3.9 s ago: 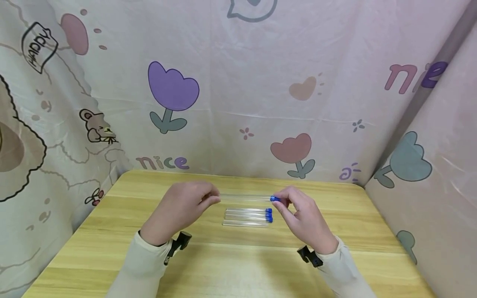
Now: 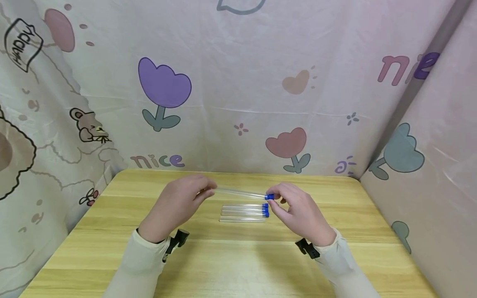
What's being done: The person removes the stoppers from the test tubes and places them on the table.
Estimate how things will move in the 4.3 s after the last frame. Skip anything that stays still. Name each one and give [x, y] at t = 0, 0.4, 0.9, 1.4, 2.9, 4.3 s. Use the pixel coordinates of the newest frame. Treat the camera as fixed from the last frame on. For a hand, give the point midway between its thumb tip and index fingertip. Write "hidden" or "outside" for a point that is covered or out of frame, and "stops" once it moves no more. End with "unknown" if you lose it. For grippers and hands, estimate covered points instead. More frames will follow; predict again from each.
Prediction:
clear test tube: [240, 193] [238, 202] [240, 220] [242, 222] stops
blue stopper: [270, 197] [275, 193] [272, 195] [271, 197] [280, 196] [293, 213]
left hand: [209, 193] [211, 202] [219, 217] [217, 221] [211, 193] [213, 193]
right hand: [264, 201] [270, 198] [267, 200] [265, 203] [271, 196] [291, 218]

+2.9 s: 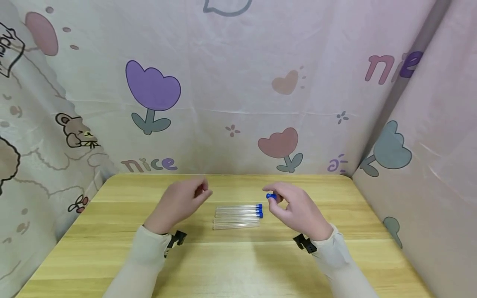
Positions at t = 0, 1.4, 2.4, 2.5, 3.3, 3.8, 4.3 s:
blue stopper: [271, 196] [286, 213] [286, 214] hidden hidden hidden hidden
left hand: [203, 195] [205, 195] [204, 188] [203, 188] [203, 197] [204, 205] [212, 214]
right hand: [263, 197] [284, 217] [271, 190] [269, 194] [265, 205] [265, 212] [266, 212]

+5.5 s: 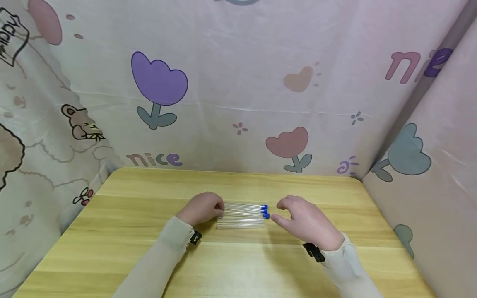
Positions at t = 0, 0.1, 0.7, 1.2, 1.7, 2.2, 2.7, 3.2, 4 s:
clear test tube: [244, 214] [244, 213] [249, 197] [245, 191] [248, 191] [247, 193] stops
blue stopper: [266, 216] [267, 216] [276, 199] [277, 193] stops
left hand: [218, 215] [219, 214] [219, 199] [211, 191] [214, 193] [215, 195] stops
right hand: [270, 215] [270, 215] [270, 196] [272, 197] stops

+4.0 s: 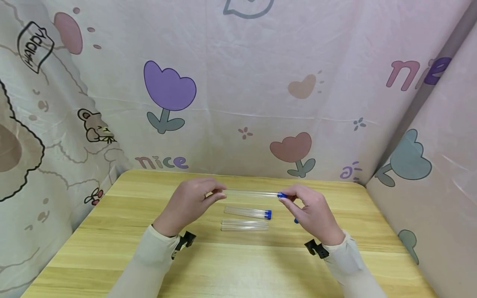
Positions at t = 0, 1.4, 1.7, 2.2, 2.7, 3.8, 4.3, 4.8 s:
clear test tube: [252, 194] [253, 192] [252, 194] [251, 195] [250, 197] [251, 195] [243, 194] [246, 210]
blue stopper: [282, 195] [284, 194] [282, 198] [282, 200] [281, 203] [282, 200] [291, 187] [290, 188]
left hand: [220, 196] [221, 194] [220, 195] [219, 194] [219, 194] [218, 194] [216, 196] [219, 208]
right hand: [276, 201] [282, 199] [279, 203] [281, 207] [277, 210] [277, 207] [284, 189] [283, 191]

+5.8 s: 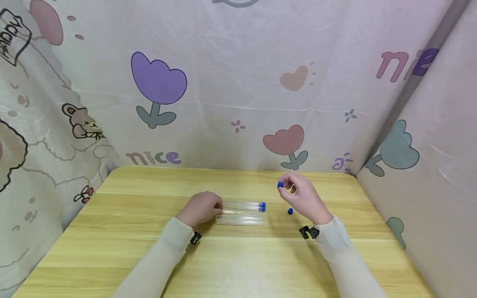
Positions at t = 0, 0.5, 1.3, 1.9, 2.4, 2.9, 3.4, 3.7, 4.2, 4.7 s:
blue stopper: [281, 185] [288, 195] [286, 204] stops
clear test tube: [241, 208] [241, 208] [241, 208] [241, 208] [241, 208] [241, 208] [242, 207] [243, 207] [247, 193] [249, 186]
blue stopper: [262, 209] [262, 209] [262, 209] [262, 209] [262, 209] [262, 209] [262, 208] [263, 208] [271, 190] [278, 185]
left hand: [217, 215] [217, 214] [212, 201] [214, 186] [217, 197] [218, 206] [218, 207] [216, 211] [220, 198] [217, 189]
right hand: [276, 189] [283, 198] [282, 208] [273, 189] [269, 200] [268, 202] [269, 202] [269, 202] [268, 190] [272, 189]

